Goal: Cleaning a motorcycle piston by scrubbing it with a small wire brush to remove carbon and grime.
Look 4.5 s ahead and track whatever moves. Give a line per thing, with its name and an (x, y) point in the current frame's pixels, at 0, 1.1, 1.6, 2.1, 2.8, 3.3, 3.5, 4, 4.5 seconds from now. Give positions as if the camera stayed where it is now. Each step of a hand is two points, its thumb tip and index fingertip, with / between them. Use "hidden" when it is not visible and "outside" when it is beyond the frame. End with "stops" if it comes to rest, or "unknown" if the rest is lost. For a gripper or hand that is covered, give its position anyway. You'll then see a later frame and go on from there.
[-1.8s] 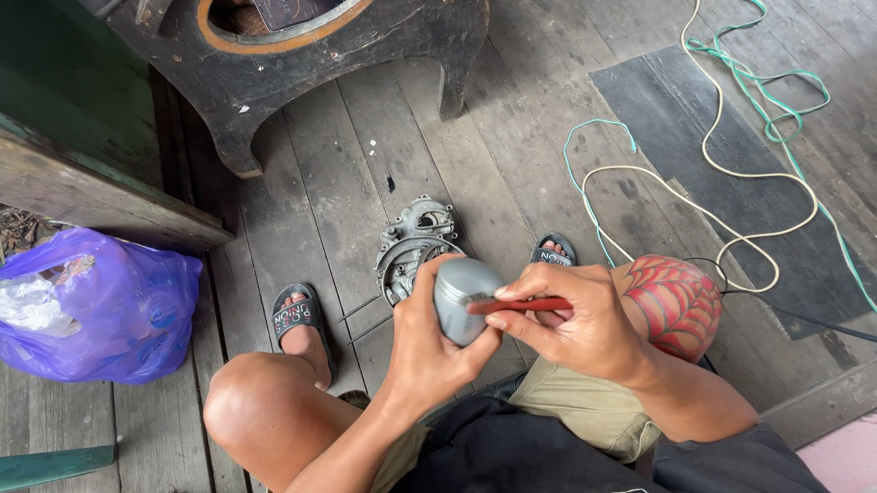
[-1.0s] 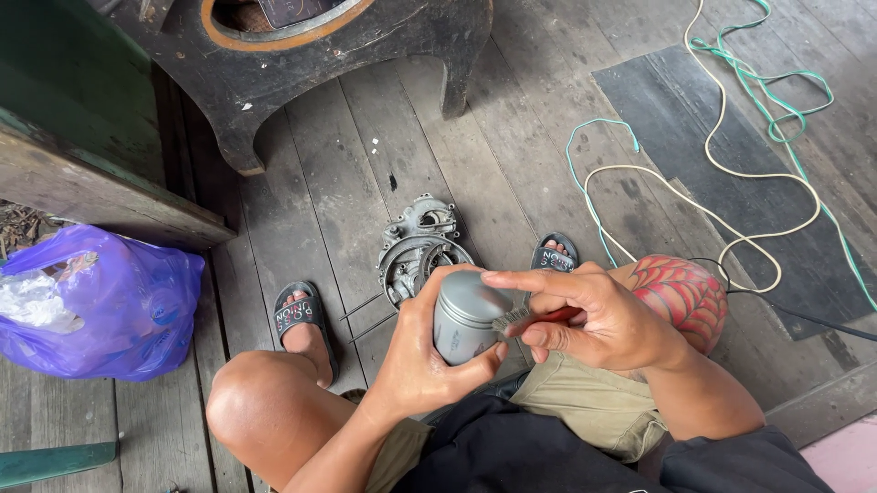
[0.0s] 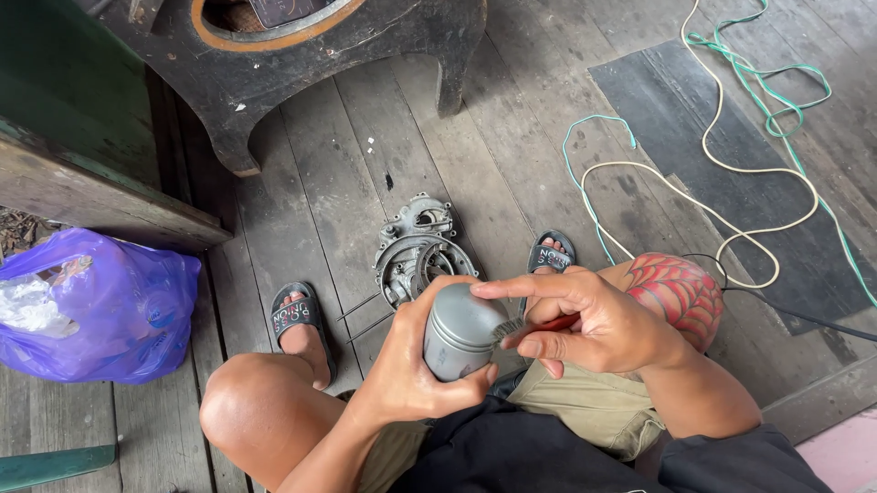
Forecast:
gray metal piston: (462, 329) (460, 309) (467, 312) (469, 313) (469, 308) stops
small red-handled wire brush: (544, 326) (538, 313) (530, 303) (532, 291) (519, 329) (528, 294) (531, 298) (519, 323) (520, 320)
left hand: (486, 375)/(483, 292) (495, 338)/(474, 266) (487, 325)/(477, 272) (488, 322)/(481, 272) (486, 322)/(482, 271) (488, 331)/(476, 273) (488, 329)/(473, 271) (491, 323)/(477, 270) (493, 324)/(479, 271)
right hand: (523, 353)/(481, 294) (513, 329)/(512, 312) (501, 323)/(505, 302) (505, 299)/(502, 291) (493, 345)/(493, 332) (506, 306)/(508, 286) (510, 313)/(506, 296) (496, 338)/(492, 327) (494, 329)/(490, 317)

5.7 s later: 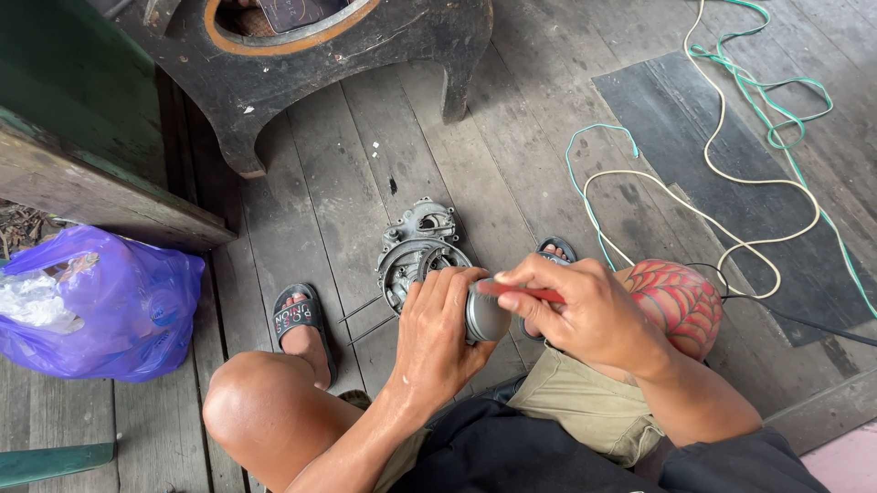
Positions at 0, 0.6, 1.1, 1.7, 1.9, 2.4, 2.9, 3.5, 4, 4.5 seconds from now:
gray metal piston: (486, 312) (480, 309) (477, 309) (460, 307) (459, 308) (458, 306) (465, 307) (458, 303) (410, 210) (410, 259)
small red-handled wire brush: (526, 292) (518, 313) (520, 328) (523, 323) (518, 328) (524, 310) (536, 296) (537, 293) (509, 183) (464, 274)
left hand: (492, 326)/(490, 276) (497, 327)/(484, 278) (490, 335)/(481, 276) (491, 320)/(466, 271) (497, 321)/(466, 274) (488, 324)/(467, 274) (490, 328)/(470, 275) (489, 322)/(467, 266) (363, 193)/(428, 173) (375, 233)/(423, 219)
right hand: (504, 300)/(501, 296) (499, 327)/(501, 313) (503, 348)/(498, 326) (499, 337)/(496, 328) (496, 339)/(493, 332) (502, 317)/(492, 304) (509, 301)/(496, 289) (552, 299)/(524, 258) (539, 211)/(540, 161) (466, 288)/(447, 262)

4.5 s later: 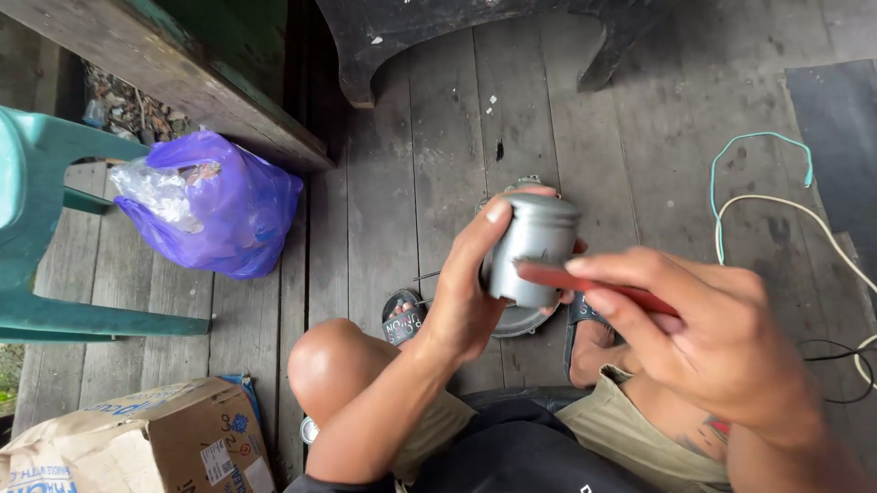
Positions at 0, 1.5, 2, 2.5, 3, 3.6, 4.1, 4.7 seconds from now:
gray metal piston: (532, 249) (517, 214) (512, 231) (507, 207) (511, 206) (512, 214) (532, 234) (505, 217)
small red-handled wire brush: (603, 288) (738, 163) (623, 219) (620, 215) (630, 231) (625, 239) (610, 239) (615, 246)
left hand: (498, 210)/(555, 195) (563, 268)/(508, 158) (542, 260)/(512, 178) (522, 238)/(502, 152) (531, 241)/(505, 153) (545, 250)/(509, 160) (553, 276)/(525, 175) (546, 250)/(499, 165)
right hand: (597, 303)/(586, 270) (746, 193)/(741, 117) (620, 233)/(610, 197) (621, 231)/(609, 201) (629, 250)/(619, 215) (644, 265)/(629, 229) (614, 255)/(606, 227) (613, 263)/(605, 232)

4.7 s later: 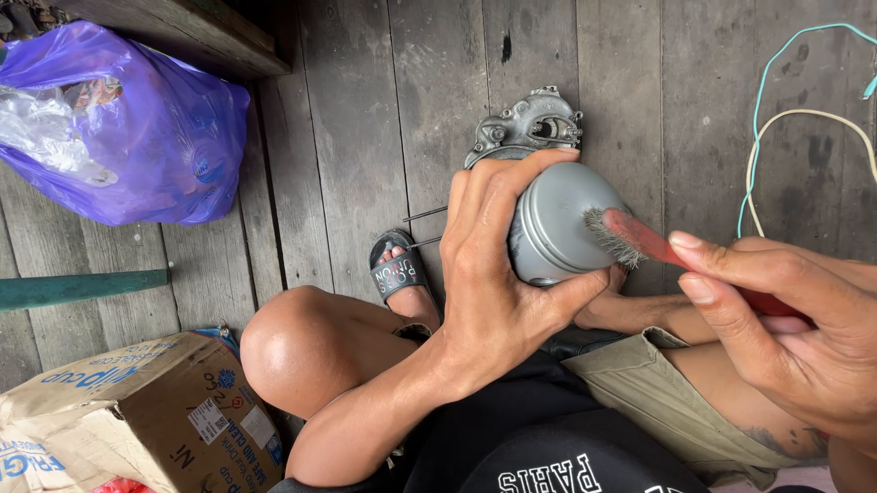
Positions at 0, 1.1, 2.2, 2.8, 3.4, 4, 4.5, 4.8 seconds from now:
gray metal piston: (567, 226) (573, 230) (580, 233) (570, 230) (554, 229) (547, 228) (549, 231) (555, 239)
small red-handled wire brush: (696, 262) (698, 275) (699, 254) (683, 231) (649, 234) (643, 227) (630, 251) (646, 236)
left hand: (615, 271)/(569, 158) (599, 257)/(574, 165) (610, 277)/(595, 172) (602, 262)/(594, 176) (594, 260)/(577, 183) (582, 254)/(565, 178) (577, 260)/(571, 185) (579, 264)/(574, 191)
right hand: (688, 281)/(687, 245) (698, 300)/(685, 260) (696, 272)/(688, 234) (683, 257)/(671, 216) (668, 270)/(650, 238) (667, 257)/(644, 222) (659, 282)/(630, 246) (665, 282)/(634, 246)

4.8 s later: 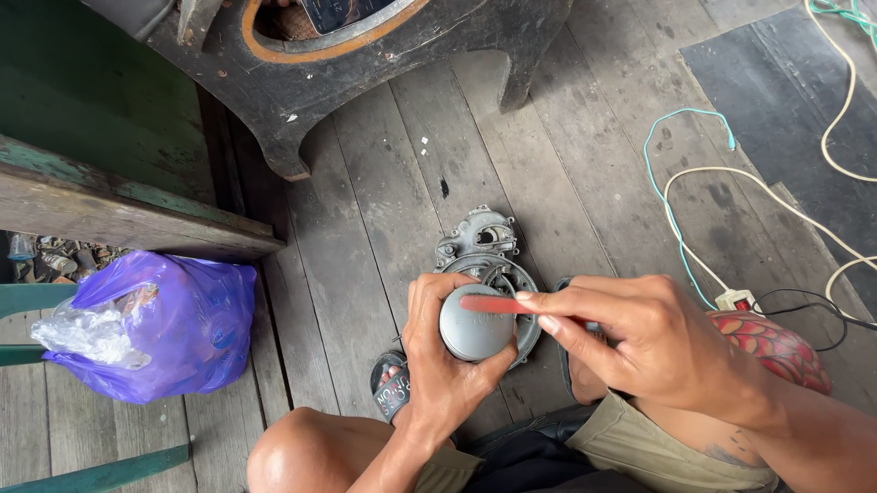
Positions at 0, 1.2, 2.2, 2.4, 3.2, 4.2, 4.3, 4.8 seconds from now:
gray metal piston: (477, 323) (481, 324) (476, 325) (476, 322) (477, 326) (482, 346) (487, 341) (483, 323)
small red-handled wire brush: (526, 307) (520, 340) (532, 328) (536, 312) (539, 309) (547, 316) (534, 348) (543, 390)
left hand: (505, 338)/(476, 286) (513, 339)/(481, 288) (507, 338)/(477, 287) (508, 336)/(473, 284) (510, 340)/(479, 285) (534, 363)/(478, 311) (535, 367)/(487, 307) (514, 369)/(488, 281)
right hand: (552, 337)/(519, 316) (549, 357)/(518, 337) (561, 346)/(529, 320) (565, 332)/(538, 313) (565, 328)/(536, 302) (579, 341)/(556, 312) (570, 370)/(547, 347) (589, 411)/(563, 374)

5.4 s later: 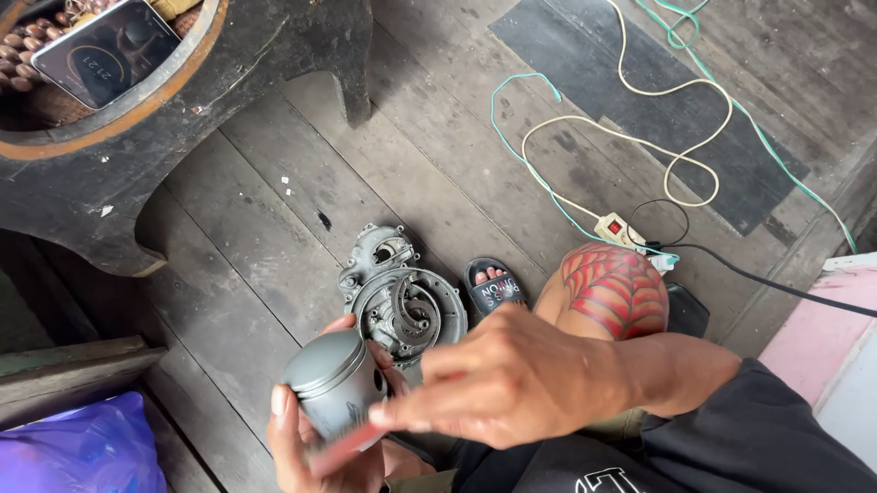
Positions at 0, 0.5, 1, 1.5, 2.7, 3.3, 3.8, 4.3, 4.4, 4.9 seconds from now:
gray metal piston: (337, 386) (335, 401) (344, 393) (339, 388) (299, 410) (330, 394) (353, 432) (358, 426) (359, 425) (366, 411)
small red-handled wire brush: (375, 430) (381, 446) (373, 402) (392, 362) (397, 351) (400, 367) (396, 354) (399, 377) (394, 429) (398, 394)
left hand: (279, 389)/(345, 322) (279, 407)/(344, 329) (300, 399)/(349, 322) (390, 397)/(328, 321) (349, 422)/(284, 339) (387, 391)/(308, 351) (291, 401)/(363, 339) (294, 397)/(364, 347) (298, 394)/(367, 347) (314, 386)/(366, 339)
right hand: (424, 414)/(387, 416) (430, 432)/(388, 436) (414, 394)/(377, 394) (440, 362)/(402, 349) (431, 353)/(396, 339) (430, 374)/(392, 358) (436, 362)/(387, 344) (430, 376)/(397, 369) (430, 424)/(396, 424) (433, 394)/(394, 386)

